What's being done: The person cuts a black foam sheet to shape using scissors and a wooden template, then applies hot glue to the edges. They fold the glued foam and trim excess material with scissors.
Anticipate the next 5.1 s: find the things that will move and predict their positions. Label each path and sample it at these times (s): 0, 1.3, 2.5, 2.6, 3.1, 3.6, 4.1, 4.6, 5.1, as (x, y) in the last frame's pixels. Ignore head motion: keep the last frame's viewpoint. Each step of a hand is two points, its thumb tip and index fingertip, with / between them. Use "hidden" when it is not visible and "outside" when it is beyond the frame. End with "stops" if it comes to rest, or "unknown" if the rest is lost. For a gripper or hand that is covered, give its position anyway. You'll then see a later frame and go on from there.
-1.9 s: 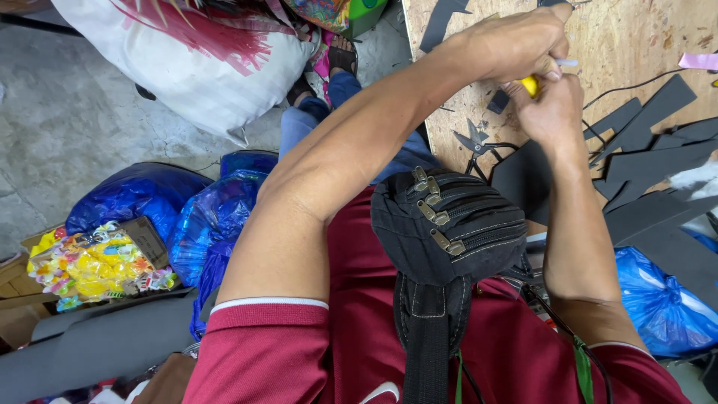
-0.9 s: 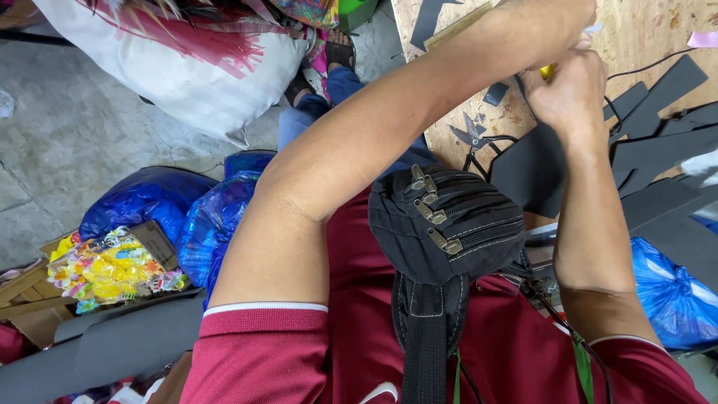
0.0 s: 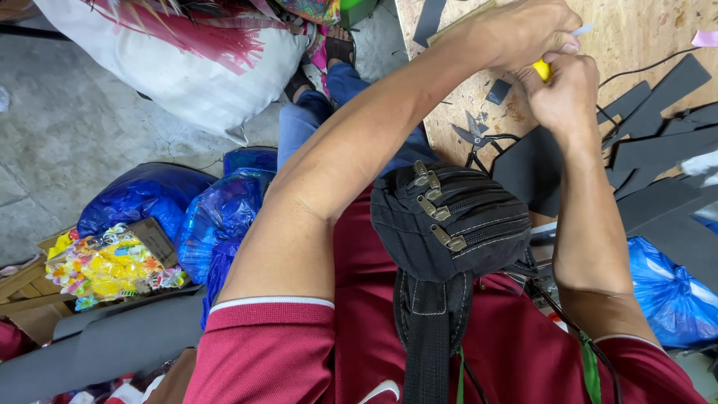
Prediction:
yellow hot glue gun: (542, 70) hidden (670, 16) stops
black foam sheet: (527, 168) (527, 168) (479, 92) (479, 84) (474, 64) (473, 70) (464, 66) (466, 65) (474, 63)
left hand: (565, 42)/(567, 59) (426, 117)/(432, 115) (438, 116)/(430, 114) (439, 109)/(428, 113) (438, 87)/(430, 93) (440, 92)/(432, 100) (436, 86)/(429, 94) (440, 86)/(432, 95) (451, 87)/(423, 92)

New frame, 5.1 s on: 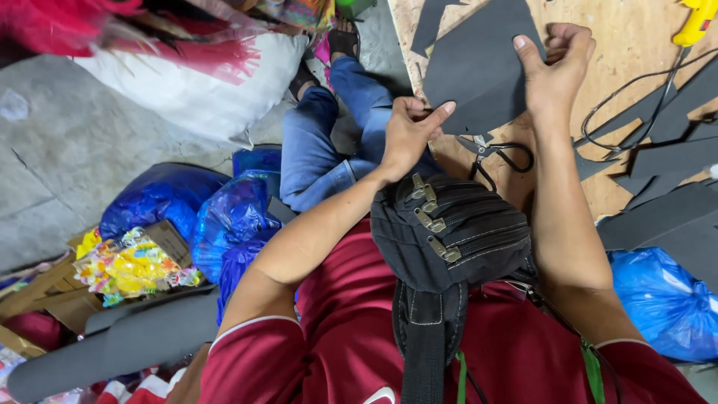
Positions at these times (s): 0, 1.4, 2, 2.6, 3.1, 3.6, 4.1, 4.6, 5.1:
black foam sheet: (480, 67) (463, 80) (466, 85) (470, 82) (468, 82) (468, 83) (464, 81) (462, 78) (472, 74)
left hand: (450, 106)/(423, 108) (419, 87)/(399, 76) (426, 88)/(403, 77) (426, 86)/(407, 72) (430, 79)/(404, 42) (450, 48)/(447, 27) (450, 35)/(443, 35) (448, 32)/(441, 32) (442, 33)/(437, 34)
right hand: (520, 39)/(551, 29) (501, 70)/(517, 65) (511, 71)/(519, 70) (522, 69)/(529, 67) (516, 70)/(519, 64) (515, 70)/(521, 68) (508, 75)/(523, 49) (508, 73)/(521, 55) (504, 82)/(526, 49)

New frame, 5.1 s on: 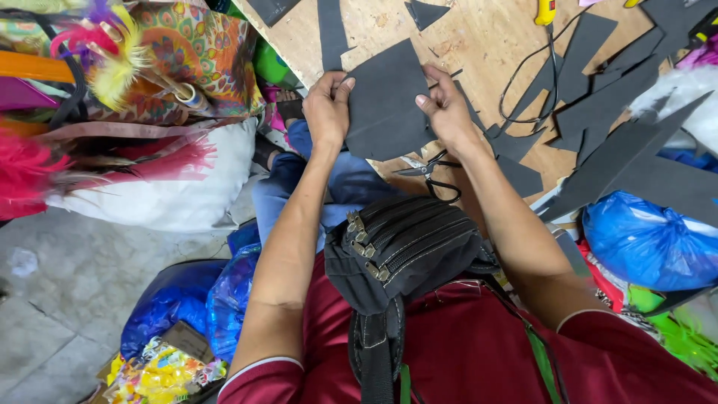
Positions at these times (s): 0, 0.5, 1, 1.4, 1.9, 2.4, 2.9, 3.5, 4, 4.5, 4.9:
black foam sheet: (388, 101) (388, 97) (388, 95) (381, 101) (384, 103) (387, 105) (385, 103) (425, 114) (420, 128) (399, 125) (378, 131)
wooden template block: hidden hidden hidden hidden hidden hidden hidden (400, 111) (398, 128) hidden hidden
left hand: (351, 79)/(347, 81) (347, 77)/(346, 80) (344, 75)/(344, 81) (345, 75)/(340, 76) (350, 128)/(335, 121) (349, 127)/(341, 125) (351, 125)/(333, 116) (381, 156)/(347, 116) (386, 165)/(362, 124) (363, 147)/(348, 129) (373, 159)/(357, 142)
right hand: (420, 98)/(426, 66) (418, 95)/(417, 64) (418, 93)/(418, 63) (415, 84)/(420, 69) (418, 82)/(423, 68) (422, 84)/(427, 87) (416, 86)/(421, 81) (453, 112)/(458, 83) (435, 119)/(444, 75) (431, 130)/(433, 100) (412, 128)/(414, 108)

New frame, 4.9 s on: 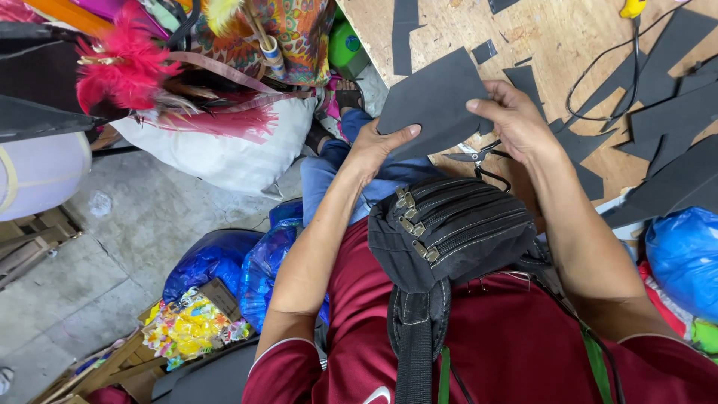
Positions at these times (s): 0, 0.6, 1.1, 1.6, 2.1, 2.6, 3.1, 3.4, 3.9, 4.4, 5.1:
black foam sheet: (432, 105) (433, 86) (431, 75) (451, 52) (473, 82) (471, 83) (475, 93) (471, 90) (497, 97) (474, 95) (447, 100)
wooden template block: hidden hidden hidden (457, 65) (469, 70) (464, 73) (469, 85) (460, 90) (462, 95) hidden hidden
left hand: (424, 129)/(409, 117) (419, 123)/(410, 103) (427, 114)/(409, 93) (436, 108)/(427, 73) (424, 113)/(442, 86) (434, 113)/(439, 84) (436, 128)/(447, 98) (443, 127)/(437, 94) (469, 152)/(457, 75) (440, 109)/(425, 66) (430, 121)/(412, 99)
right hand: (467, 105)/(472, 87) (466, 78)/(485, 50) (456, 75)/(448, 41) (542, 43)/(485, 32) (495, 97)/(487, 86) (495, 105)/(496, 95) (496, 121)/(490, 102) (492, 108)/(510, 79) (506, 110)/(495, 96) (493, 111)/(484, 96) (466, 128)/(483, 107)

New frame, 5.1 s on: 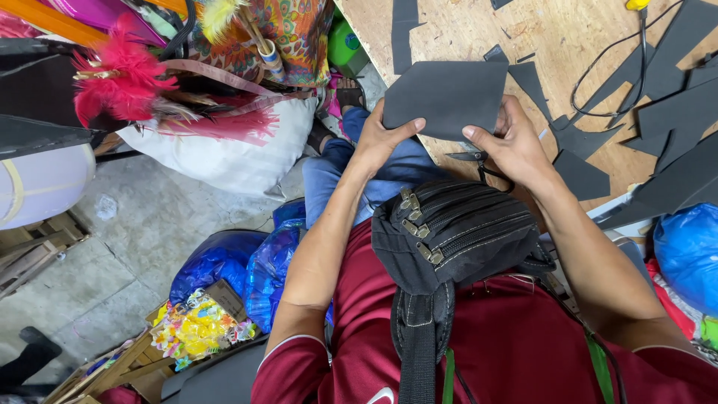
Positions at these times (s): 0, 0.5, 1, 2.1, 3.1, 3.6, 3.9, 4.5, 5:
black foam sheet: (447, 99) (457, 99) (475, 114) (453, 79) (399, 72) (415, 54) (433, 58) (414, 61) (434, 65)
wooden template block: hidden hidden (466, 93) (437, 106) (376, 78) (387, 54) (387, 71) (387, 60) (404, 67)
black-handled scissors: (480, 158) (480, 158) (480, 158) (480, 158) (487, 157) (482, 141) (491, 122) (480, 146) (479, 140)
left hand: (429, 120)/(411, 98) (428, 130)/(408, 86) (420, 134)/(425, 100) (379, 101)/(414, 97) (366, 75)/(372, 64) (378, 59)/(377, 48) (369, 78)/(376, 62) (377, 66)/(390, 54) (400, 71)/(406, 58)
right hand: (466, 127)/(483, 105) (474, 127)/(506, 111) (503, 130)/(514, 83) (492, 114)/(481, 99) (505, 180)/(503, 145) (477, 162)/(473, 136) (492, 139)/(484, 129) (475, 156)/(470, 138) (472, 153)/(471, 135)

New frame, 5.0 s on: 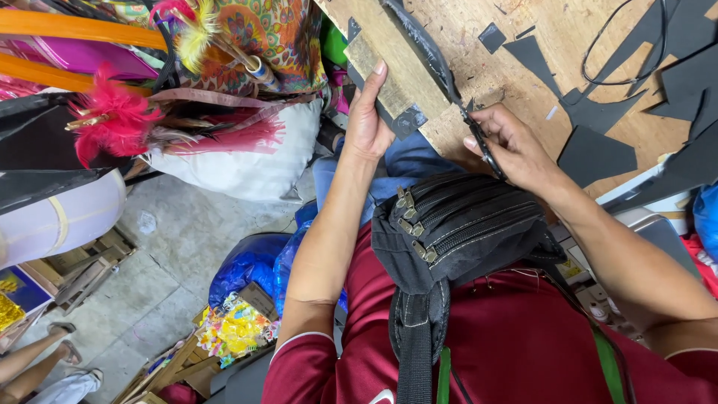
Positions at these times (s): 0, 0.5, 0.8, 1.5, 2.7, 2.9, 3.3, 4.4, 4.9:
black foam sheet: (417, 56) (426, 62) (423, 61) (427, 62) (421, 64) (419, 66) (412, 63) (448, 58) (448, 58)
wooden template block: (387, 62) (394, 65) (394, 65) (397, 71) (391, 70) (392, 72) (386, 71) (425, 59) (425, 59)
left hand: (382, 67)/(389, 52) (385, 68)/(390, 56) (385, 67)/(391, 56) (387, 72)/(393, 63) (378, 70)/(381, 61) (379, 73)/(392, 65) (371, 73)/(359, 92) (459, 122)/(455, 124) (421, 114)/(434, 127)
right hand: (468, 142)/(467, 123) (472, 142)/(471, 121) (471, 144)/(471, 126) (470, 141)/(466, 133) (465, 143)/(468, 133) (466, 138)/(454, 138) (476, 142)/(464, 131) (482, 152)/(508, 122) (492, 143)/(503, 132)

